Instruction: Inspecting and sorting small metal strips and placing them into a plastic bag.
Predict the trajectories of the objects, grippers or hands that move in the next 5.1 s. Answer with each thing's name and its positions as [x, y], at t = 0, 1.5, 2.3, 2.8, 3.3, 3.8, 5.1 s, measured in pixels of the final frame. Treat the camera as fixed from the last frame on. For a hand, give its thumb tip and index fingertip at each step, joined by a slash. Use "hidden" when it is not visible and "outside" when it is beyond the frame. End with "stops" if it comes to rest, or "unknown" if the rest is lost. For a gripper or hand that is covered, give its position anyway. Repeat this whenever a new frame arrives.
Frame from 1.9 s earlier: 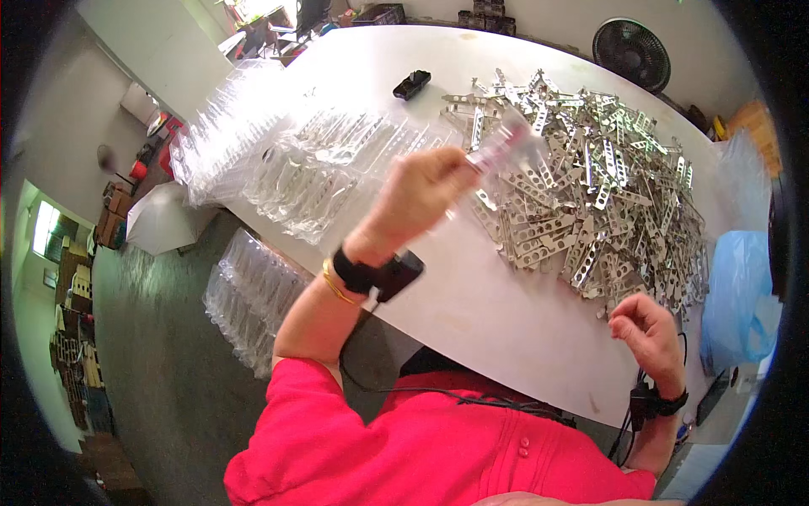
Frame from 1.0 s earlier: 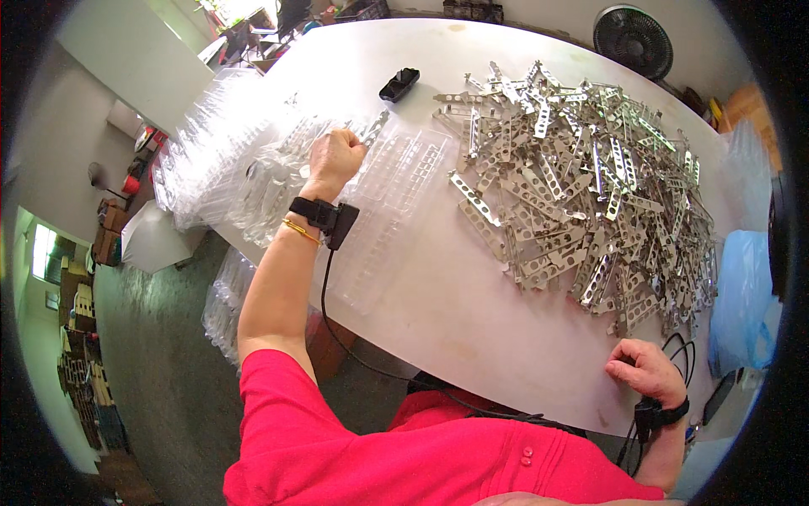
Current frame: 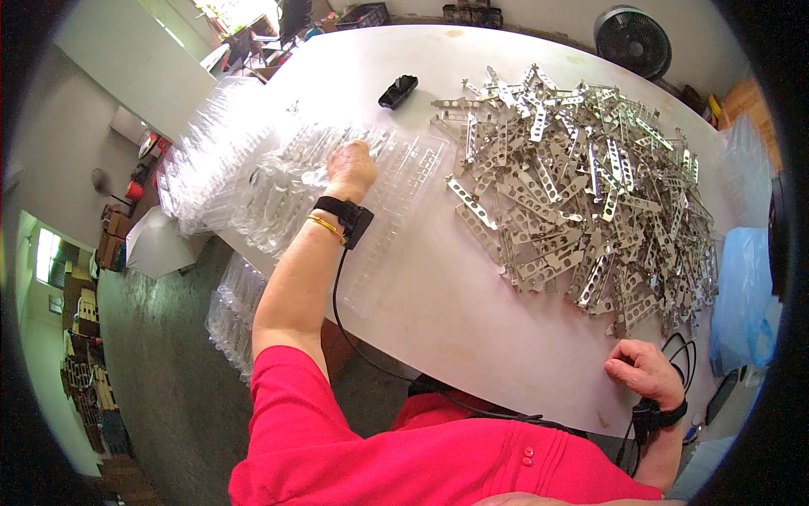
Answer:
perforated metal strip: hidden [502, 258] [558, 273] [589, 328] [595, 326] [598, 312] [583, 313]
left hand: [363, 162]/[363, 159] [504, 273]/[490, 263] [528, 291]/[530, 288] [549, 344]/[548, 339] [546, 348]/[551, 342] [554, 322]/[558, 311] [548, 306]/[547, 321]
right hand: [611, 369]/[616, 368] [610, 374]/[612, 369] [610, 369]/[612, 366] [627, 333]/[627, 297] [637, 316]/[629, 294] [636, 311]/[631, 297] [616, 320]/[621, 306]

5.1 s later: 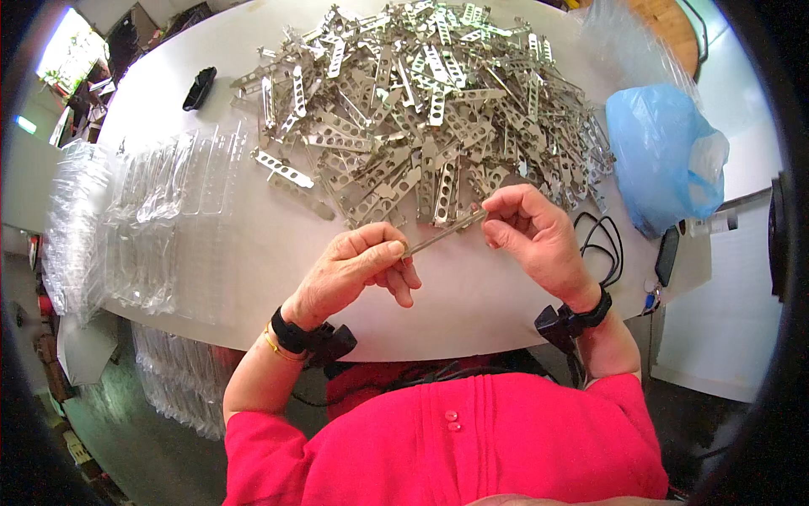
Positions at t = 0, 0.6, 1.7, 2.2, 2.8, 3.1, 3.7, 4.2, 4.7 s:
perforated metal strip: [444, 234] [487, 210] [472, 223] [469, 222] [454, 232] [442, 241] [436, 249] stops
left hand: [396, 242]/[406, 258] [387, 219]/[395, 172] unknown
right hand: [490, 227]/[490, 210] [520, 223]/[528, 220] [509, 240]/[514, 234] [511, 237]/[517, 233] [502, 243]/[507, 237] [482, 245]/[488, 241] [479, 252]/[475, 232] [483, 249]/[479, 231] [481, 244]/[475, 231]

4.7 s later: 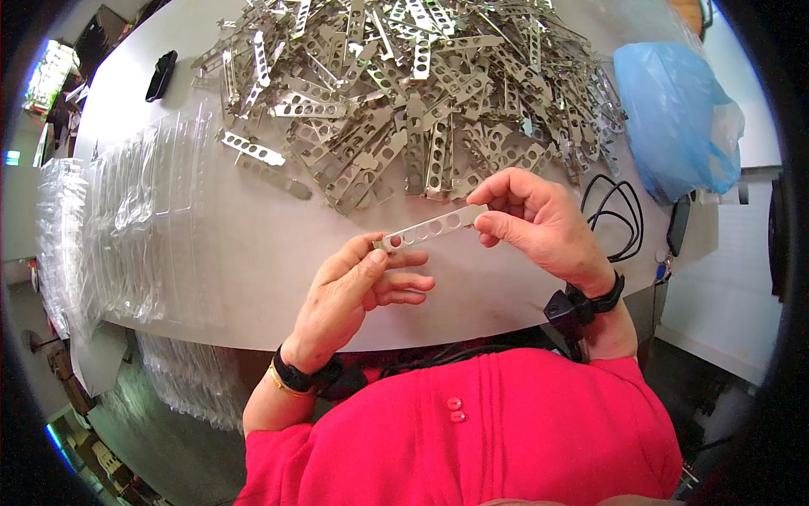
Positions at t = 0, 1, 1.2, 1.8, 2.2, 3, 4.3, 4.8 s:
perforated metal strip: [432, 228] [431, 228] [432, 229] [433, 227] [428, 236] [427, 244] [432, 252] [432, 252]
perforated metal strip: [273, 176] [273, 176] [273, 176] [273, 176] [273, 176] [273, 176] [393, 225] [436, 199]
left hand: [378, 248]/[400, 238] [380, 253]/[400, 234] [379, 252]/[400, 234] [381, 250]/[400, 234] [374, 250]/[378, 243] [316, 223]/[315, 214] [363, 189]/[378, 163] [380, 177]/[382, 169]
right hand: [482, 218]/[474, 202] [485, 210]/[474, 203] [484, 212]/[473, 205] [487, 217]/[478, 208] [488, 233]/[482, 225] [484, 245]/[488, 246] [482, 251]/[474, 217] [486, 231]/[475, 199]

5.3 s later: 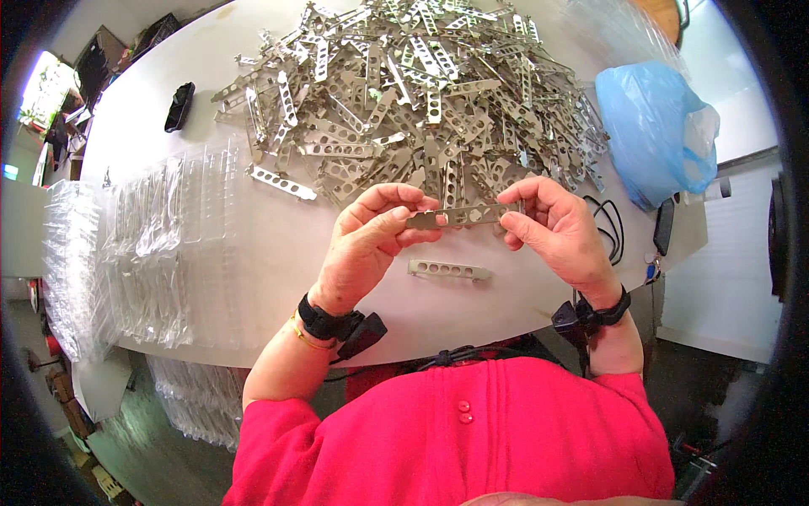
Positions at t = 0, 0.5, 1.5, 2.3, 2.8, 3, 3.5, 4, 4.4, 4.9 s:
left hand: [403, 208]/[418, 192] [402, 210]/[414, 203] [412, 222]/[428, 207] [410, 217]/[421, 204] [411, 215]/[419, 203] [411, 215]/[419, 203] [409, 214]/[418, 203] [404, 209]/[414, 217] [401, 205]/[410, 223] [399, 204]/[414, 207]
right hand: [509, 218]/[505, 202] [512, 224]/[507, 201] [518, 240]/[513, 218] [520, 235]/[518, 209] [518, 229]/[517, 204] [518, 231]/[516, 206] [516, 235]/[515, 209] [522, 229]/[522, 239] [532, 216]/[525, 258] [511, 235]/[505, 230]

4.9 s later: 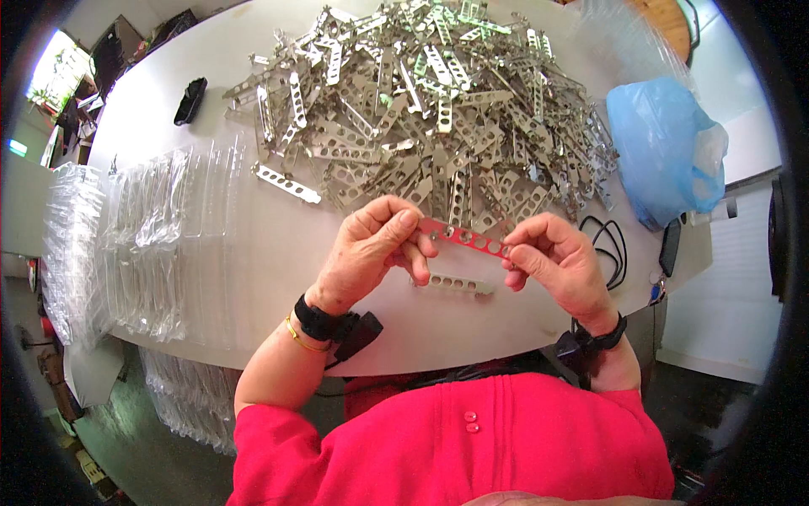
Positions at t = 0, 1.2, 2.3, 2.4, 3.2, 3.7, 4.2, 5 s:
perforated metal strip: [465, 238] [462, 214] [725, 208] [709, 201] [717, 215] [731, 234] [726, 226] [717, 213]
left hand: [404, 211]/[419, 216] [433, 184]/[434, 169] unknown
right hand: [518, 249]/[511, 244] [479, 220]/[473, 224] [737, 205]/[719, 202] [709, 209]/[697, 186] [714, 227]/[712, 213] [769, 238]/[742, 214] unknown

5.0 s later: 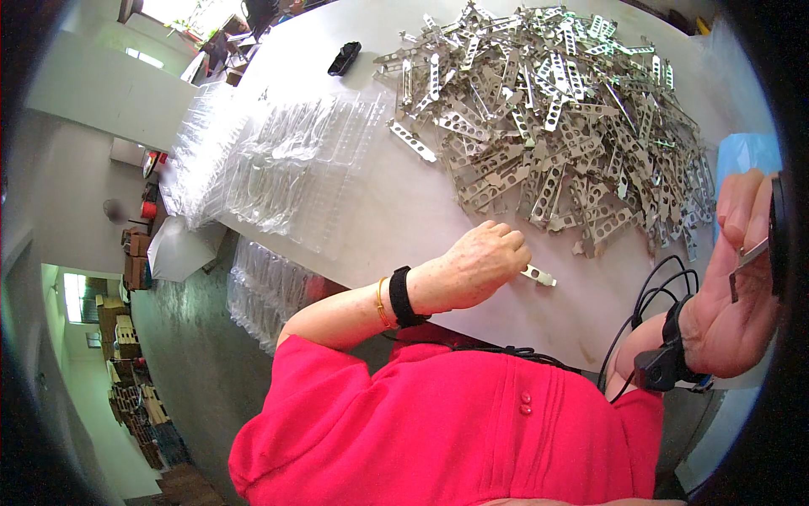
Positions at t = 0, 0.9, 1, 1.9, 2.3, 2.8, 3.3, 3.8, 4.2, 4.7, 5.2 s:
perforated metal strip: [526, 269] [547, 164] [538, 164] [497, 172] [494, 169] [507, 172] [501, 175] [508, 181] [511, 183] stops
perforated metal strip: [756, 252] [740, 160] [720, 137] [543, 169] [538, 175] [548, 180] [545, 186] [540, 191] stops
left hand: [499, 269]/[509, 264] [537, 173]/[542, 166] [532, 173]/[534, 168] [506, 167]/[500, 177] [506, 167]/[498, 175] [514, 171]/[520, 163] [508, 162]/[513, 173] [509, 162]/[516, 175] [511, 166]/[520, 177] stops
right hand: [749, 246]/[749, 269] [753, 186]/[722, 153] [729, 166]/[703, 136] [545, 173]/[548, 174] [540, 184]/[542, 185] [550, 182]/[554, 186] [542, 192]/[548, 197] [537, 200]/[543, 202] stops

